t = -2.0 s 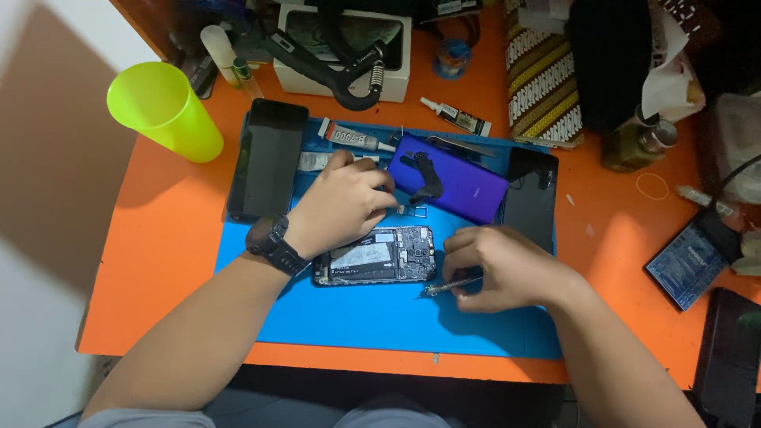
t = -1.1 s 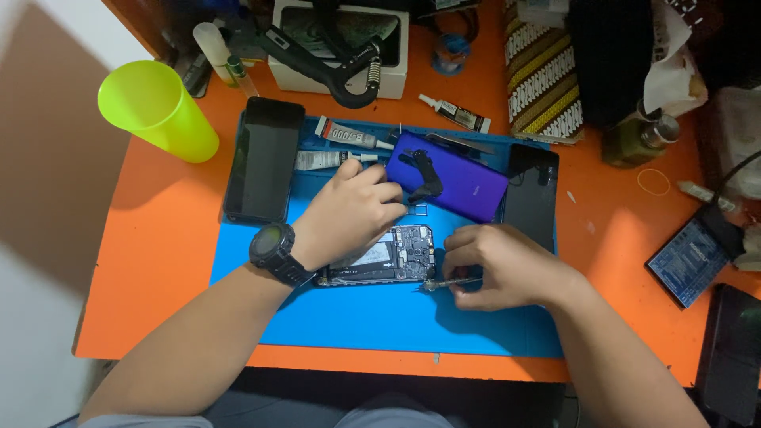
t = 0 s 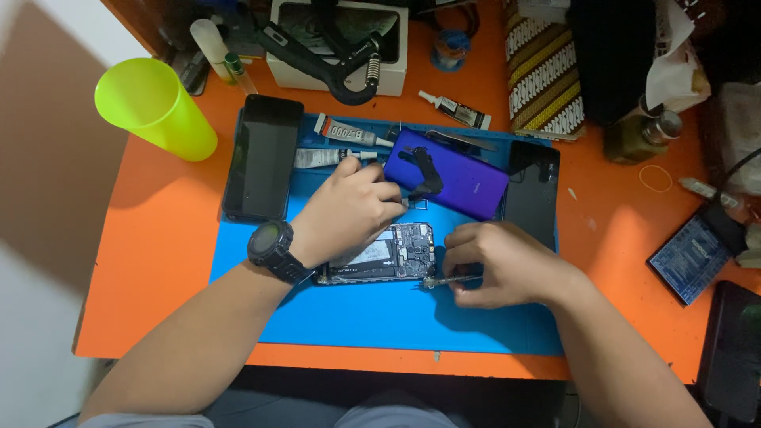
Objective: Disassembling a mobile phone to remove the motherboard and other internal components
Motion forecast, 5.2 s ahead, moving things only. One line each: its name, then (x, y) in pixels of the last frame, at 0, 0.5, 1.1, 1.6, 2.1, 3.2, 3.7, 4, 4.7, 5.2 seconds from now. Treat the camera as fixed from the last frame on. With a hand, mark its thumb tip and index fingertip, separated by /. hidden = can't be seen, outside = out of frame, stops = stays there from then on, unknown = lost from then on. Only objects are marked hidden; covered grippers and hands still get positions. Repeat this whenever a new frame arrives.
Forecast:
opened phone chassis: (376, 254) (376, 254) (376, 254) (376, 254) (376, 254) (399, 225) (416, 184) (412, 189) (403, 180) (401, 180)
phone motherboard: (414, 250) (414, 250) (414, 250) (414, 250) (414, 250) (419, 202) (430, 139) (422, 156) (408, 151) (409, 166)
left hand: (394, 211)/(389, 212) (394, 208)/(392, 208) (391, 209)/(391, 207) (390, 213)/(392, 205) (390, 211)/(392, 205) (432, 242)/(410, 180) (427, 207)/(421, 180) (416, 200)/(417, 174) (408, 193)/(408, 167) (408, 199)/(409, 167)
right hand: (454, 284)/(450, 280) (453, 285)/(449, 278) (453, 283)/(445, 276) (452, 290)/(442, 276) (454, 287)/(442, 275) (441, 235)/(439, 200) (421, 206)/(428, 159) (427, 211)/(454, 157) (413, 239)/(429, 175) (424, 257)/(429, 184)

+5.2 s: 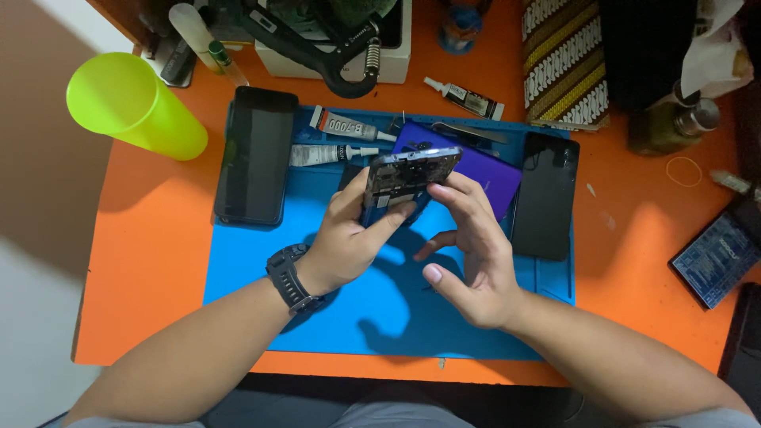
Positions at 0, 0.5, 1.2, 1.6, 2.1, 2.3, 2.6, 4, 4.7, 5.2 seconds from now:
opened phone chassis: (402, 185) (403, 182) (405, 187) (389, 205) (393, 214) (403, 235) (400, 236) (402, 239) (334, 165) (333, 169)
phone motherboard: (410, 170) (410, 165) (412, 171) (390, 181) (399, 176) (418, 198) (416, 197) (419, 199) (322, 116) (317, 119)
small black camera module: (416, 168) (416, 164) (418, 170) (398, 180) (404, 175) (424, 201) (423, 197) (429, 202) (429, 193) (396, 213)
left hand: (410, 204)/(411, 170) (404, 202)/(405, 163) (408, 204)/(406, 158) (405, 199)/(405, 189) (407, 196)/(407, 189) (422, 218)/(422, 213) (419, 219)/(420, 216) (420, 228)/(418, 222) (348, 150)/(347, 142) (330, 154)/(332, 131)
right hand: (426, 271)/(432, 190) (437, 263)/(431, 188) (437, 259)/(431, 194) (425, 277)/(413, 203) (430, 242)/(437, 197) (428, 216)/(441, 168) (430, 209)/(422, 180) (424, 209)/(420, 180) (434, 196)/(425, 187) (410, 219)/(405, 219)

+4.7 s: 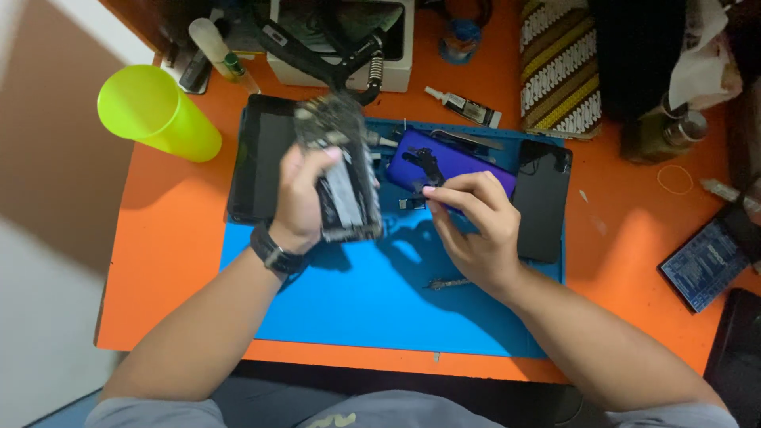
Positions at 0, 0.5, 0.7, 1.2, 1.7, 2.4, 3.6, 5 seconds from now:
opened phone chassis: (339, 169) (336, 173) (319, 162) (387, 203) (403, 208) (406, 208) (410, 215) (410, 215)
phone motherboard: (328, 124) (323, 127) (296, 116) (388, 163) (407, 176) (408, 176) (416, 184) (416, 183)
small black camera module: (426, 196) (395, 214) (378, 233) hidden hidden hidden hidden hidden
left hand: (352, 155)/(351, 148) (335, 160)/(337, 138) (313, 149)/(317, 135) (392, 193)/(395, 170) (409, 210)/(410, 188) (412, 214)/(410, 189) (413, 221)/(417, 196) (417, 221)/(419, 196)
right hand: (431, 199)/(422, 191) (409, 220)/(404, 220) (398, 234)/(391, 235) (408, 233)/(421, 197) (409, 234)/(421, 196) (411, 240)/(425, 208) (412, 268)/(404, 211) (421, 255)/(410, 206)

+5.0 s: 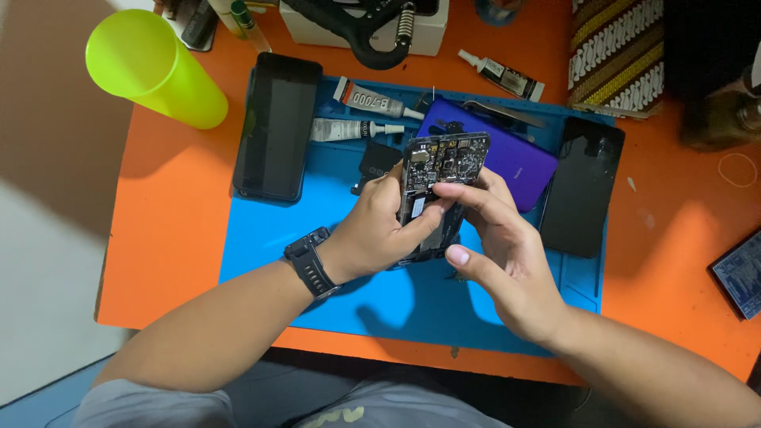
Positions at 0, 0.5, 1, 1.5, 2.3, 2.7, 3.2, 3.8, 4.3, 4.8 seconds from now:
left hand: (442, 204)/(445, 176) (440, 205)/(443, 176) (440, 197)/(440, 168) (434, 191)/(445, 169) (429, 187)/(444, 168) (427, 185)/(445, 168) (427, 186)/(448, 174) (429, 183)/(444, 185) (423, 180)/(444, 173) (423, 188)/(441, 175)
right hand: (447, 245)/(437, 187) (446, 247)/(437, 191) (452, 232)/(491, 173) (438, 235)/(486, 183) (439, 233)/(479, 186) (438, 234)/(478, 188) (448, 222)/(492, 164) (447, 216)/(462, 169) (439, 222)/(456, 174) (439, 221)/(455, 174)

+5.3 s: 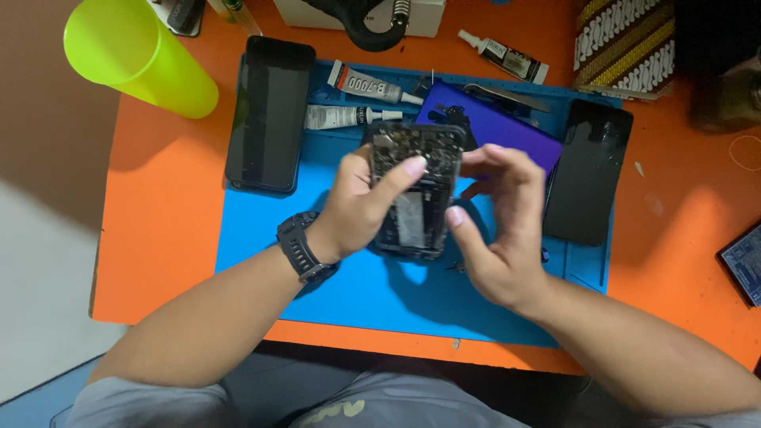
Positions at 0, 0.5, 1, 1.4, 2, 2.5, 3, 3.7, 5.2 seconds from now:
opened phone chassis: (415, 190) (338, 138) (344, 141) (353, 146) (377, 167) (393, 180) (409, 187) (412, 186) (427, 196)
phone motherboard: (417, 151) (314, 75) (320, 80) (333, 89) (374, 124) (400, 135) (415, 147) (420, 148) (437, 158)
left hand: (427, 166)/(441, 155) (323, 99)/(343, 98) (324, 111)/(337, 91) (343, 121)/(348, 101) (385, 142)/(386, 133) (408, 156)/(402, 138) (424, 166)/(421, 147) (415, 164)/(421, 153) (441, 213)/(442, 166)
right hand: (452, 208)/(487, 152) (430, 205)/(433, 186) (433, 203)/(435, 188) (462, 213)/(455, 218) (407, 276)/(418, 271) (416, 257)/(421, 252) (429, 220)/(429, 191) (425, 223)/(420, 199) (444, 203)/(485, 141)

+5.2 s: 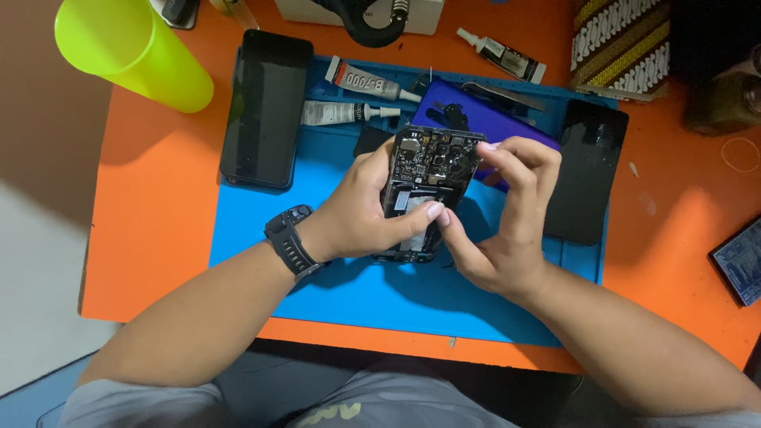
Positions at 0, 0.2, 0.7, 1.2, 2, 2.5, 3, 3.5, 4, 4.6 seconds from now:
phone motherboard: (436, 156) (437, 158) (434, 157) (431, 156) (438, 179) (488, 161) (441, 212) (445, 207) (448, 211) (454, 214)
left hand: (439, 211)/(440, 163) (432, 217)/(438, 168) (444, 211)/(438, 154) (444, 212)/(437, 154) (445, 213)/(441, 148) (443, 201)/(415, 109) (444, 206)/(406, 135) (440, 207)/(437, 184) (408, 155)/(430, 87) (398, 154)/(425, 94)
right hand: (443, 201)/(484, 139) (443, 202)/(486, 137) (459, 223)/(482, 139) (464, 239)/(477, 143) (471, 181)/(481, 177) (496, 174)/(512, 173) (456, 197)/(478, 203) (460, 199)/(485, 209) (460, 198)/(485, 203) (463, 206)/(487, 207)

